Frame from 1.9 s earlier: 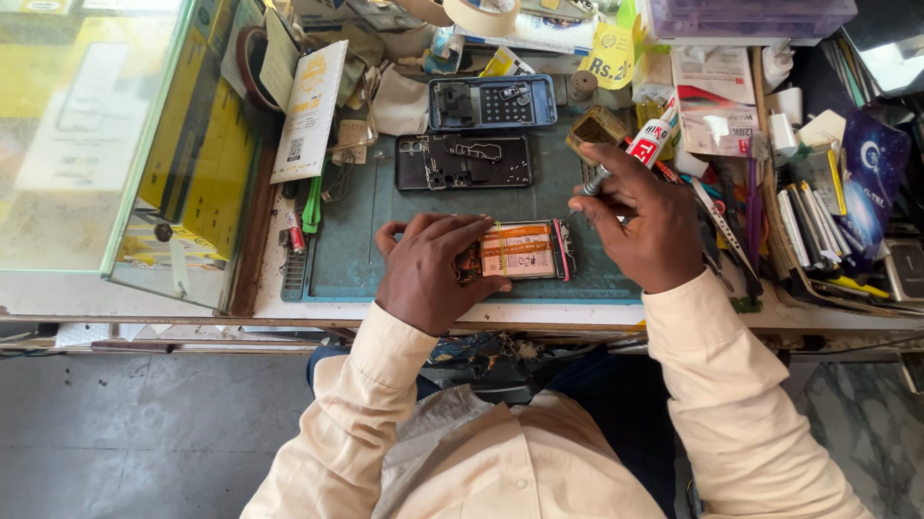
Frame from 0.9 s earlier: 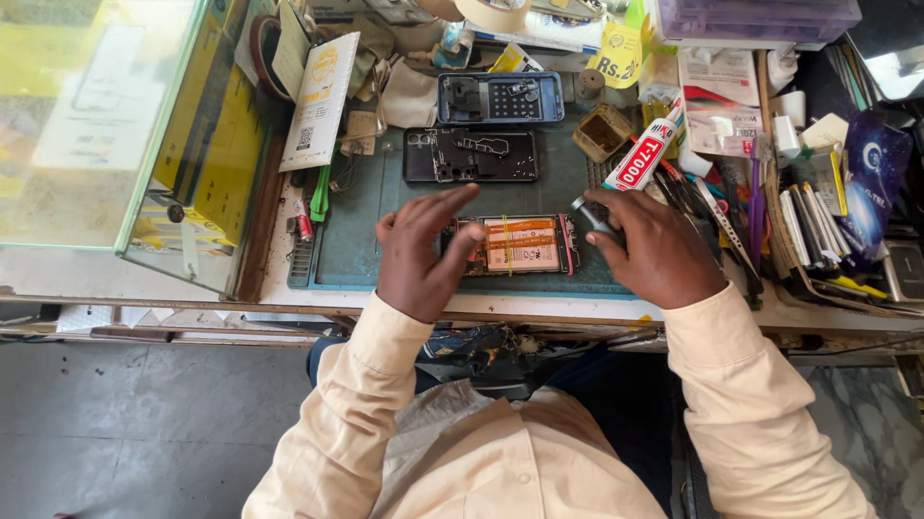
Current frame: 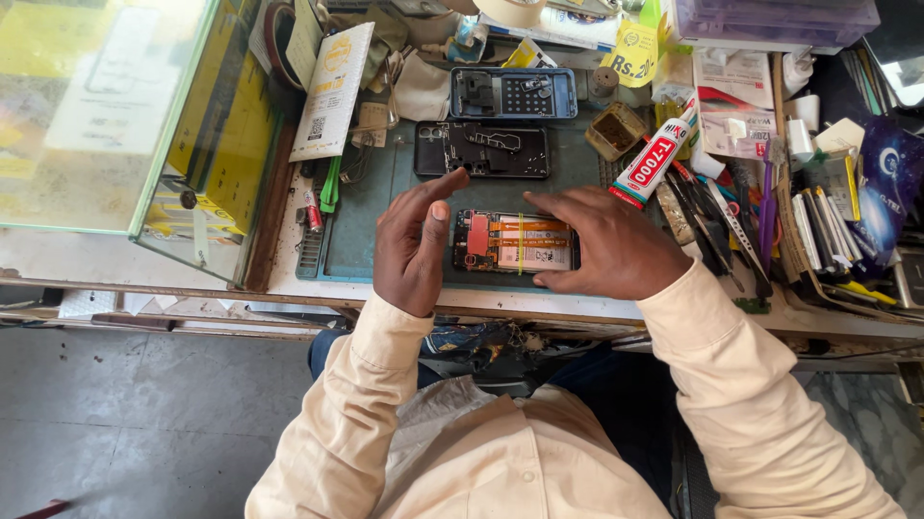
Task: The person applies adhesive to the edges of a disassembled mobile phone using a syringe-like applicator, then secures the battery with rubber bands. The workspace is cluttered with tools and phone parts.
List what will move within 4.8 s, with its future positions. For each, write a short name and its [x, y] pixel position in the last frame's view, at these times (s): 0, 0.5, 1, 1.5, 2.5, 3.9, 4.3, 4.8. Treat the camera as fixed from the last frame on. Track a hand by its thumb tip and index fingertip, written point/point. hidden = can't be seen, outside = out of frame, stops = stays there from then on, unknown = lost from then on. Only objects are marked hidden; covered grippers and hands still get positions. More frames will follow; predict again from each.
opened smartphone with exposed battery: [520, 242] [542, 231] [568, 253] [521, 306] [550, 376] [531, 367] [508, 357] [480, 336]
red rubber band: [475, 234] [509, 198] [539, 190] [502, 249] [564, 323] [584, 299] [572, 251] [563, 250]
left hand: [444, 202]/[460, 172] [438, 210]/[440, 161] [521, 257]/[493, 181] [498, 266]/[554, 254] [567, 339]/[586, 342] [531, 334]/[567, 343] [498, 314]/[544, 293] [463, 293]/[506, 258]
right hand: [544, 283]/[531, 194] [580, 280]/[565, 212] [591, 298]/[580, 232] [554, 334]/[566, 288] [583, 332]/[596, 323] [600, 289]/[593, 298] [572, 246]/[578, 238] [485, 95]/[500, 83]

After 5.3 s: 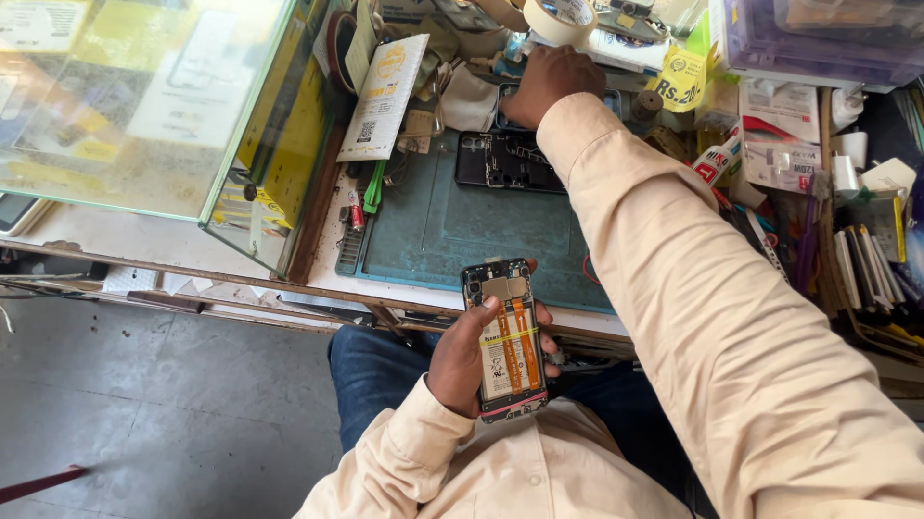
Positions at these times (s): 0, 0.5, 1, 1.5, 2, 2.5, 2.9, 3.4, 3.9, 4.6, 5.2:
opened smartphone with exposed battery: [507, 340] [507, 343] [518, 349] [560, 373] [566, 382] [571, 385] [576, 391] [583, 407] [579, 420] stops
black motherboard cover plate: [526, 103] [526, 96] [615, 146] [598, 312] [581, 331] [584, 333] [587, 341] [598, 361] [597, 376] stops
left hand: [490, 295]/[530, 266] [493, 300]/[531, 270] [452, 289]/[547, 273] [506, 307]/[593, 320] [512, 309]/[604, 328] [549, 330]/[608, 348] [557, 336]/[621, 351] [569, 355]/[611, 317] [572, 355]/[596, 375] [565, 342]/[608, 356] [583, 373]/[614, 346]
right hand: [504, 104]/[548, 71] [523, 75]/[548, 60] [635, 148]/[627, 127] [618, 321]/[617, 286] [593, 347]/[605, 313] [591, 349]/[604, 312] [620, 343]/[621, 309] [632, 357]/[620, 354] [625, 380]/[615, 370] [617, 400]/[615, 385] [628, 380]/[621, 378]

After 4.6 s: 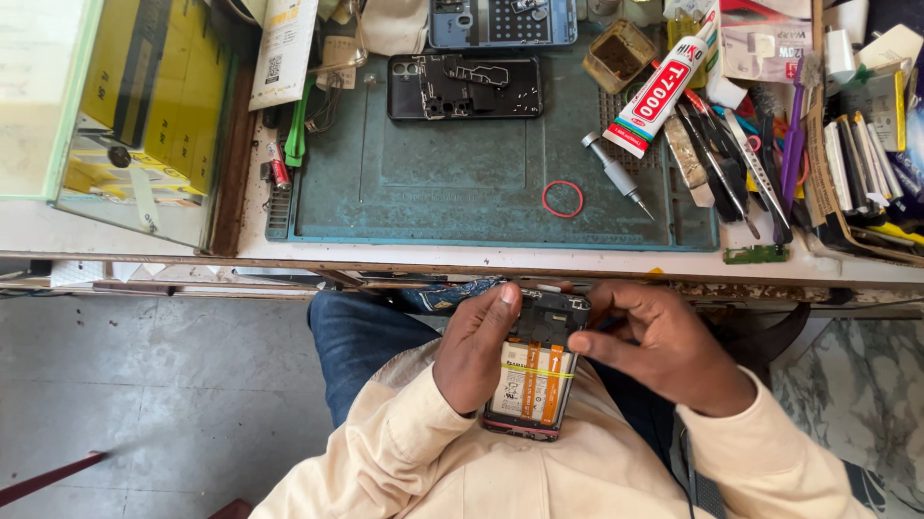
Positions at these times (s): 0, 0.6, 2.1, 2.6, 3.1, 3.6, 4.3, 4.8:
opened smartphone with exposed battery: [537, 365] [541, 364] [557, 372] [547, 373] [529, 360] [521, 357] [530, 361] [542, 289]
red rubber band: [563, 199] [563, 199] [563, 199] [563, 199] [563, 199] [575, 252] [591, 266] [507, 308]
black motherboard cover plate: [550, 316] [554, 316] [579, 323] [566, 324] [533, 303] [521, 299] [535, 305] [546, 282]
left hand: [511, 286]/[566, 295] [529, 319]/[571, 283] [582, 343]/[574, 352] [561, 347]/[604, 337] [548, 315]/[589, 310] [532, 315]/[541, 237] [546, 321]/[591, 307] [555, 310]/[555, 273]
right hand: [580, 341]/[578, 324] [590, 318]/[584, 316] [597, 311]/[580, 303] [579, 316]/[565, 307] [569, 233]/[564, 212] [578, 239]/[577, 238] [626, 261]/[614, 253] [540, 399]/[512, 341]

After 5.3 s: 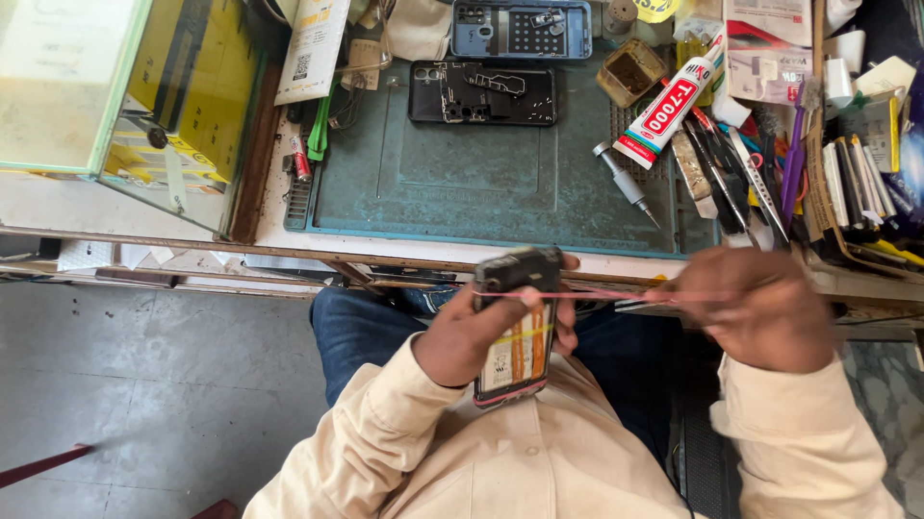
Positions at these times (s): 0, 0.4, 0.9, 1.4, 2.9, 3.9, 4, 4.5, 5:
opened smartphone with exposed battery: [515, 330] [533, 313] [544, 307] [517, 329] [522, 343] [497, 273] [495, 263] [532, 190] [530, 187]
red rubber band: [592, 296] [607, 251] [547, 352] [578, 285] [530, 289] [472, 230] [461, 224] [481, 175] [480, 177]
black motherboard cover plate: [518, 272] [517, 273] [514, 275] [511, 276] [526, 280] [465, 219] [456, 213] [475, 174] [474, 177]
left hand: [535, 293]/[574, 262] [555, 315]/[568, 260] [554, 328]/[550, 274] [534, 310]/[547, 267] [533, 294]/[572, 299] [398, 240]/[479, 177] [394, 242]/[459, 166] [490, 225]/[465, 129] [478, 218]/[464, 141]
right hand: [753, 301]/[710, 310] [806, 205]/[646, 172] [550, 489]/[524, 421] [820, 268]/[752, 288] [578, 298]/[582, 277] [517, 370]/[561, 232] [498, 346]/[552, 212] [557, 246]/[579, 130] [555, 241]/[565, 131]

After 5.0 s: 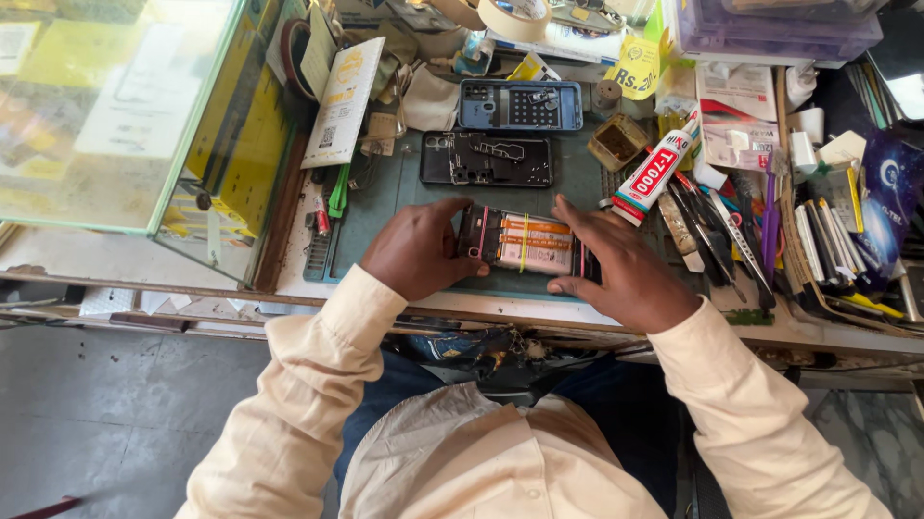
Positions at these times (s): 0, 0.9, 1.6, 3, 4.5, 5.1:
opened smartphone with exposed battery: [528, 244] [529, 237] [528, 224] [527, 245] stops
silver precision screwdriver: hidden [619, 68] [563, 77] [571, 200] [567, 211] [571, 201]
left hand: [481, 271]/[469, 202] [492, 258]/[453, 180] [480, 230]/[463, 178] [512, 242]/[502, 218] [501, 247]/[502, 235] [490, 244]/[490, 237]
right hand: [552, 293]/[559, 196] [600, 89]/[624, 58] [552, 99]/[575, 38] [558, 214]/[596, 169] [547, 230]/[586, 174] [557, 215]/[604, 150]

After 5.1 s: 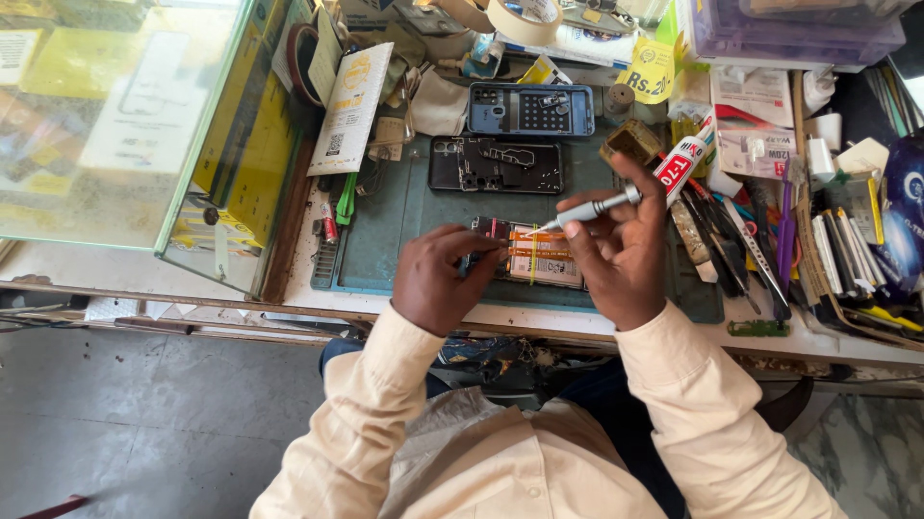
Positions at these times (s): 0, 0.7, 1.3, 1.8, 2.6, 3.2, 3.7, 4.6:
silver precision screwdriver: [582, 212] [531, 189] stops
left hand: [498, 254]/[497, 247] [477, 264]/[479, 254] [475, 260]/[479, 250] [479, 260]/[481, 250] [481, 262]/[481, 253] stops
right hand: [567, 226]/[617, 159] [524, 210]/[526, 141] [507, 219]/[509, 151] [507, 212]/[514, 148] [507, 215]/[513, 147] [525, 214]/[525, 145] [524, 212]/[527, 142] [513, 211]/[516, 149]

